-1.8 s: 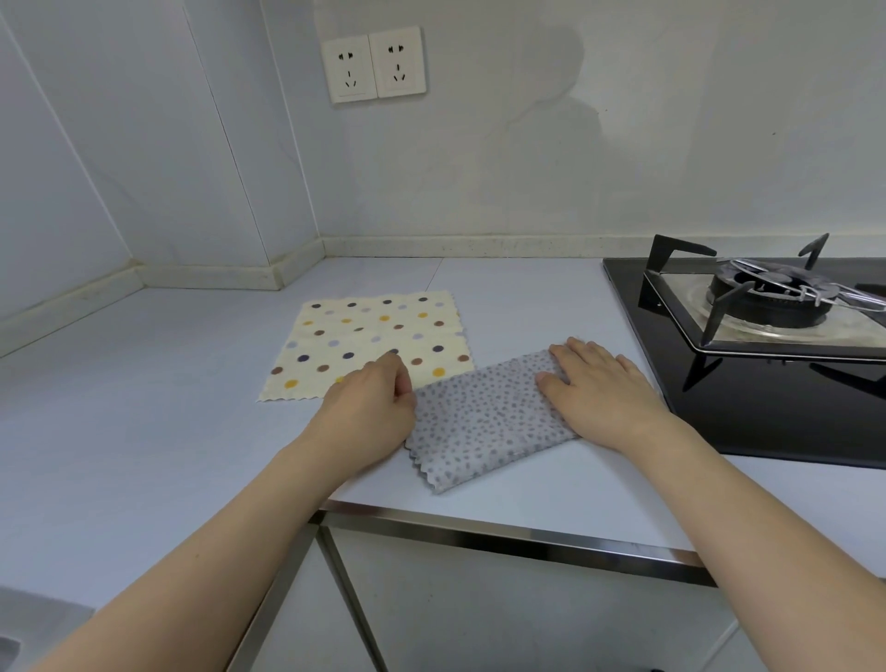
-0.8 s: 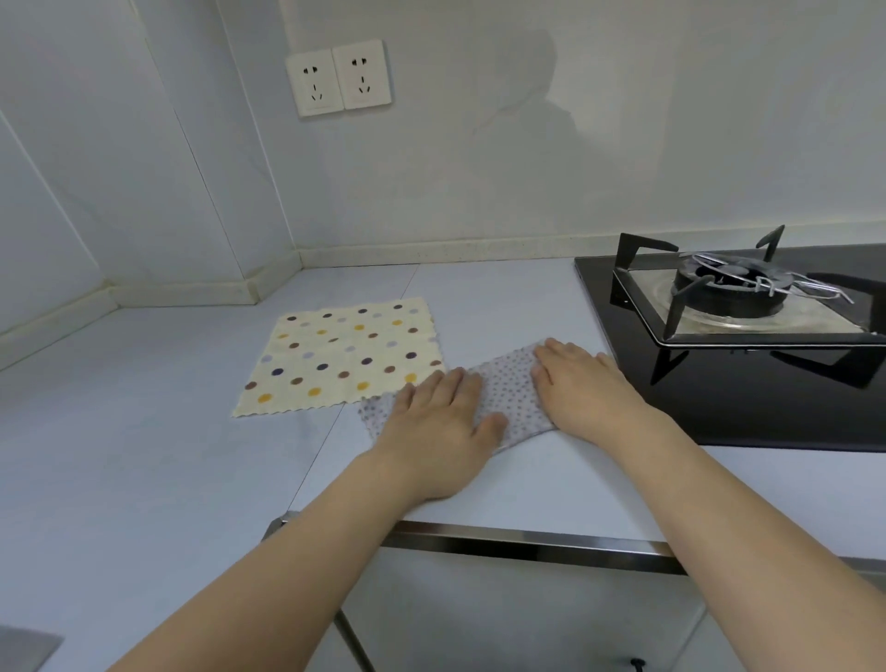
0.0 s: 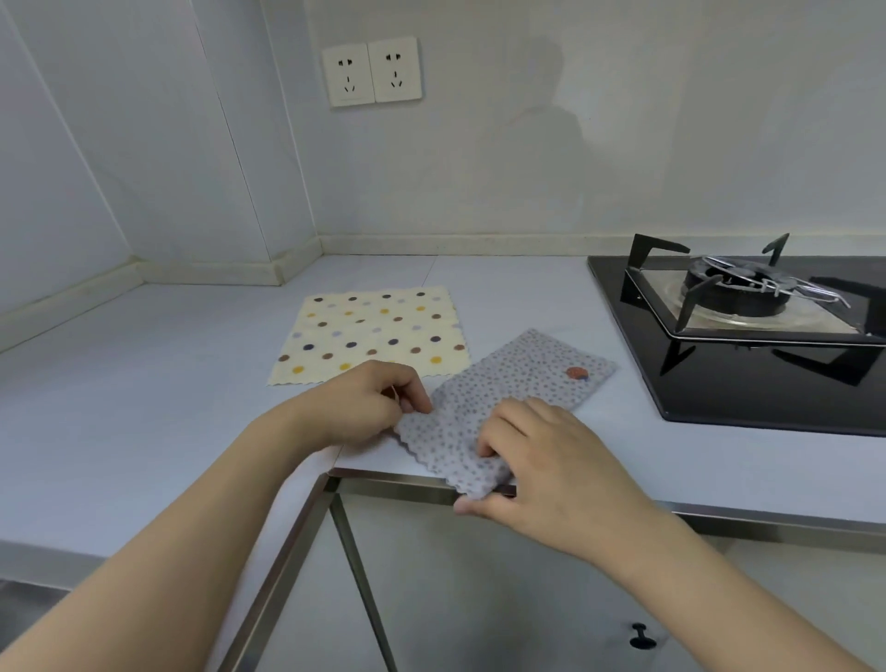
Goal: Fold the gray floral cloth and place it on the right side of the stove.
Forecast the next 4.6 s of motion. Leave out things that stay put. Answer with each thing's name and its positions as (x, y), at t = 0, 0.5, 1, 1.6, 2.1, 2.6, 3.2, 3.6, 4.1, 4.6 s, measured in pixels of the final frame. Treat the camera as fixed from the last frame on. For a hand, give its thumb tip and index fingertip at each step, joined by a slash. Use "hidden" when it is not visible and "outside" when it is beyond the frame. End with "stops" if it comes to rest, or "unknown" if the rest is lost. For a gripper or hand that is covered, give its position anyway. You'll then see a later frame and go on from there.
gray floral cloth: (498, 395) (518, 384) (531, 388) (546, 382) (544, 378) (539, 383) (544, 382) (549, 369) (642, 326) (607, 247)
left hand: (389, 413)/(431, 412) (468, 368)/(458, 386) (484, 354)/(486, 358) (586, 412)/(538, 407) (554, 423)/(539, 390) (548, 382)/(544, 405) (557, 395)/(547, 401) (539, 343)/(510, 314) (626, 264)/(634, 296) (584, 197)/(572, 196)
right hand: (452, 505)/(484, 462) (563, 359)/(558, 364) (581, 349)/(585, 360) (581, 350)/(583, 357) (599, 358)/(596, 358) (598, 355)/(605, 370) (586, 347)/(575, 332) (600, 344)/(589, 309) (702, 256)/(718, 186) (637, 204)/(620, 217)

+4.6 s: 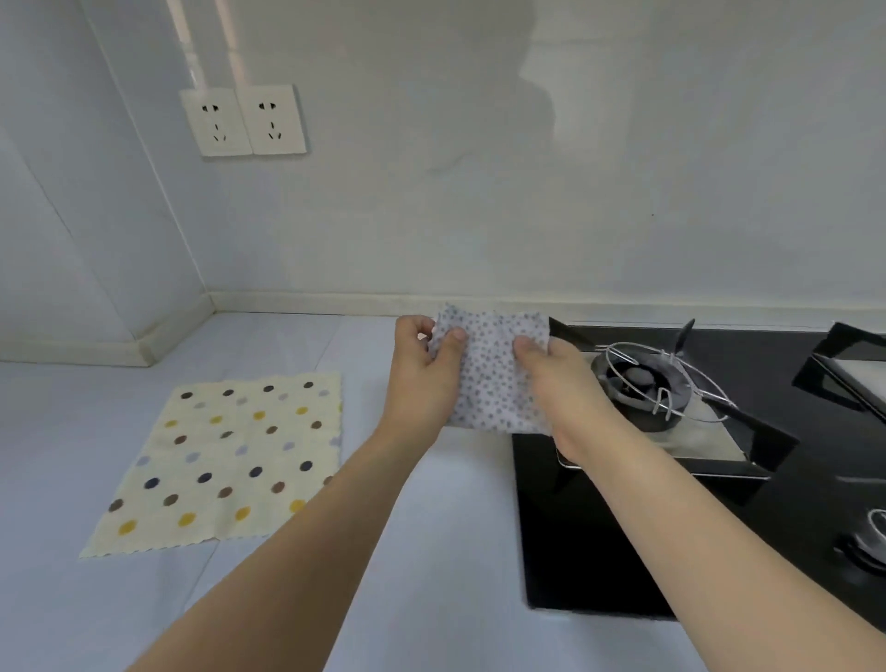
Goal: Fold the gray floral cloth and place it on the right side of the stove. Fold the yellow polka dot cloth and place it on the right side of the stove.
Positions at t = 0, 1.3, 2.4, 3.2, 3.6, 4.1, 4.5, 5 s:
gray floral cloth: (490, 371) outside outside outside outside outside hidden hidden
left hand: (458, 326)/(444, 326) outside outside outside outside outside/(874, 222) (642, 251)/(622, 240) (382, 340)/(390, 332)
right hand: (517, 333)/(502, 342) outside outside outside outside outside (757, 239)/(734, 212) (487, 301)/(472, 279)

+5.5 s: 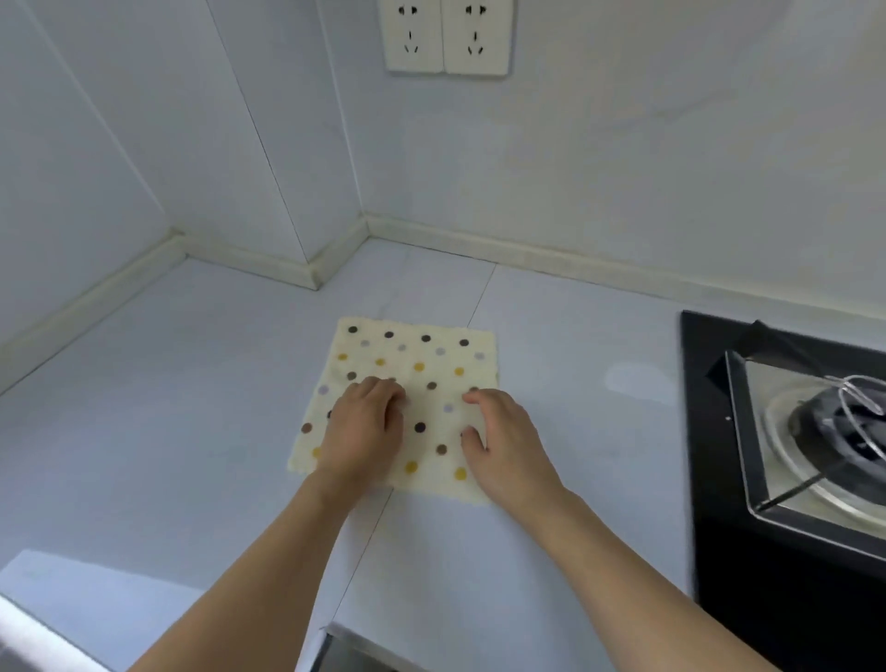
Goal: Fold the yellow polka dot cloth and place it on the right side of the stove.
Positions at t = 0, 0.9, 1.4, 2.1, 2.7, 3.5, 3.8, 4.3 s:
yellow polka dot cloth: (411, 403) (419, 389) (440, 425) (429, 462) (421, 471) (419, 486) (416, 488) (420, 494)
left hand: (389, 401)/(403, 401) (394, 431)/(403, 435) (398, 445)/(410, 436) (364, 381)/(377, 380) (333, 422)/(348, 411) (320, 491)/(345, 517) (320, 489)/(346, 519) (318, 489)/(344, 510)
right hand: (471, 427)/(465, 394) (441, 476)/(452, 463) (514, 430)/(503, 443) (534, 410)/(528, 428) (541, 447)/(518, 440) (487, 537)/(468, 529) (459, 556)/(474, 549) (480, 605)/(470, 571)

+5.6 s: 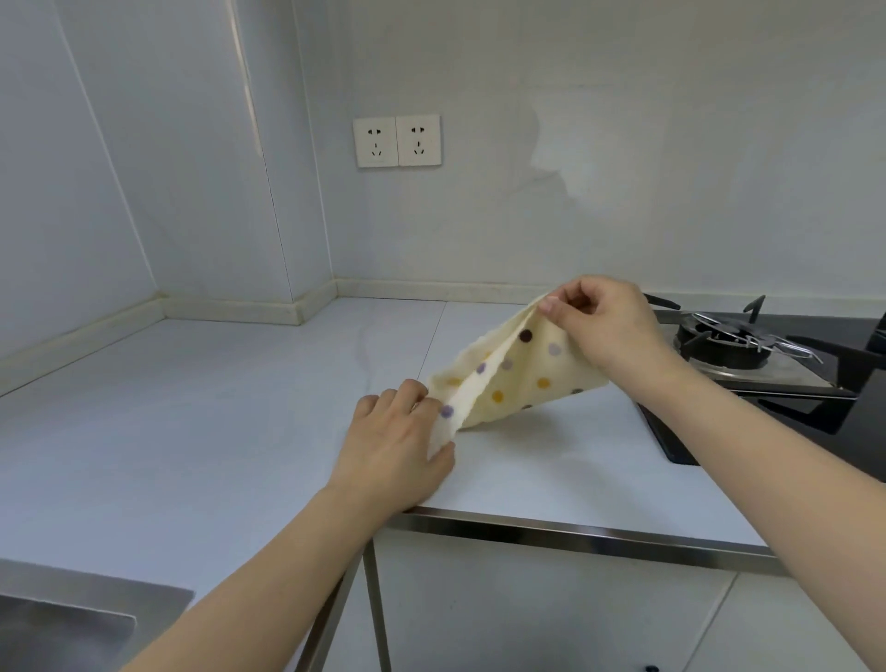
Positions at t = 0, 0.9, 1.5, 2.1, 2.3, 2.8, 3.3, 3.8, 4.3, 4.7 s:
yellow polka dot cloth: (512, 374) (470, 368) (505, 380) (489, 363) (486, 355) (487, 363) (477, 370) (477, 366) (492, 389) (499, 422)
left hand: (451, 439)/(440, 408) (378, 333)/(387, 367) (476, 421)/(441, 384) (409, 384)/(412, 363) (404, 360)/(414, 343) (399, 332)/(411, 358) (384, 339)/(397, 341) (379, 335)/(393, 345) (387, 351)/(391, 344) (402, 367)/(411, 387)
right hand: (544, 297)/(548, 307) (562, 290)/(563, 311) (562, 284)/(563, 299) (572, 280)/(571, 295) (589, 286)/(585, 299) (599, 286)/(595, 298) (590, 292)/(584, 301) (589, 287)/(582, 296) (596, 297)/(594, 306) (581, 340)/(578, 348)

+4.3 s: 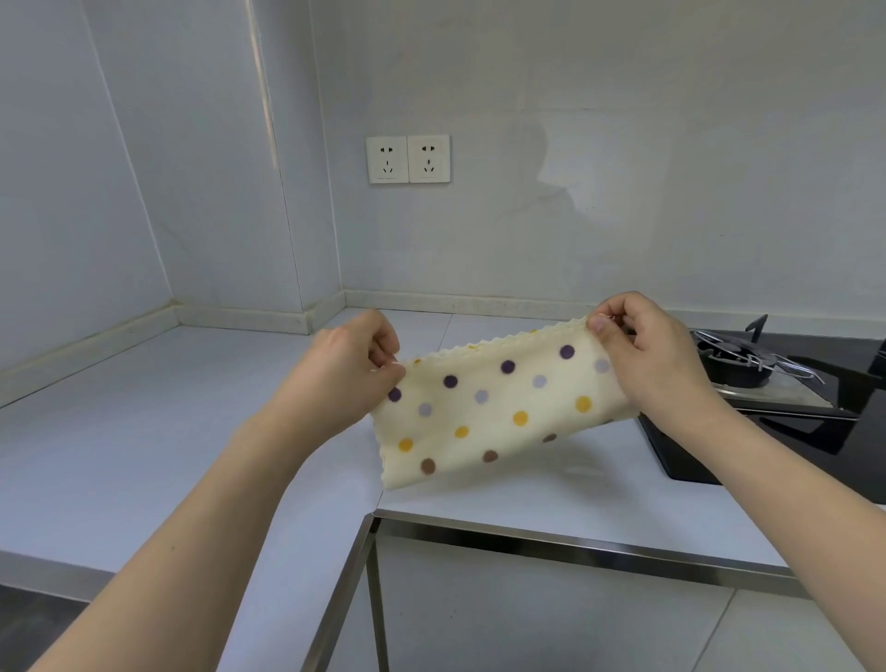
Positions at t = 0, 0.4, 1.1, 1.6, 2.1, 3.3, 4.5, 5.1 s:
yellow polka dot cloth: (496, 402) (501, 434) (489, 425) (479, 427) (477, 425) (476, 431) (482, 426) (470, 445)
left hand: (395, 363)/(399, 357) (409, 379)/(417, 399) (418, 402)/(420, 400) (417, 401)/(415, 406) (420, 411)/(420, 411) (426, 400)/(429, 401) (407, 392)/(411, 401) (385, 446)/(390, 447)
right hand: (598, 315)/(595, 324) (583, 356)/(580, 364) (544, 381)/(542, 366) (463, 416)/(465, 392) (464, 409)/(467, 386) (492, 412)/(498, 382) (464, 432)/(444, 404) (424, 534)/(432, 516)

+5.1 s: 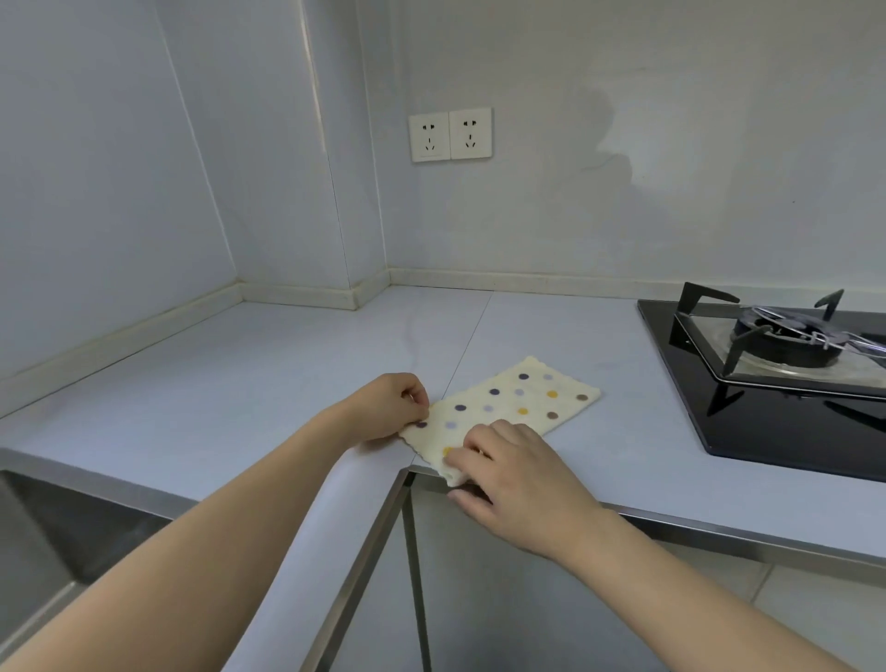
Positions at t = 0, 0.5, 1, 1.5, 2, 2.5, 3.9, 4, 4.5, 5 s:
yellow polka dot cloth: (501, 412) (514, 412) (525, 413) (531, 408) (558, 409) (570, 405) (559, 405) (558, 403) (586, 392) (578, 332)
left hand: (421, 410)/(426, 411) (462, 466)/(465, 434) (455, 444)/(475, 436) (486, 383)/(505, 384) (527, 371)/(515, 385) (584, 406)/(561, 396) (539, 363)/(526, 366) (536, 360)/(522, 380) (564, 345)/(559, 352) (556, 292)/(554, 300)
right hand: (454, 488)/(462, 474) (510, 449)/(517, 460) (526, 476)/(515, 474) (567, 393)/(566, 413) (606, 386)/(622, 414) (605, 392)/(613, 410) (600, 398)/(594, 380) (602, 396)/(596, 382) (622, 350)/(605, 367) (606, 293)/(590, 308)

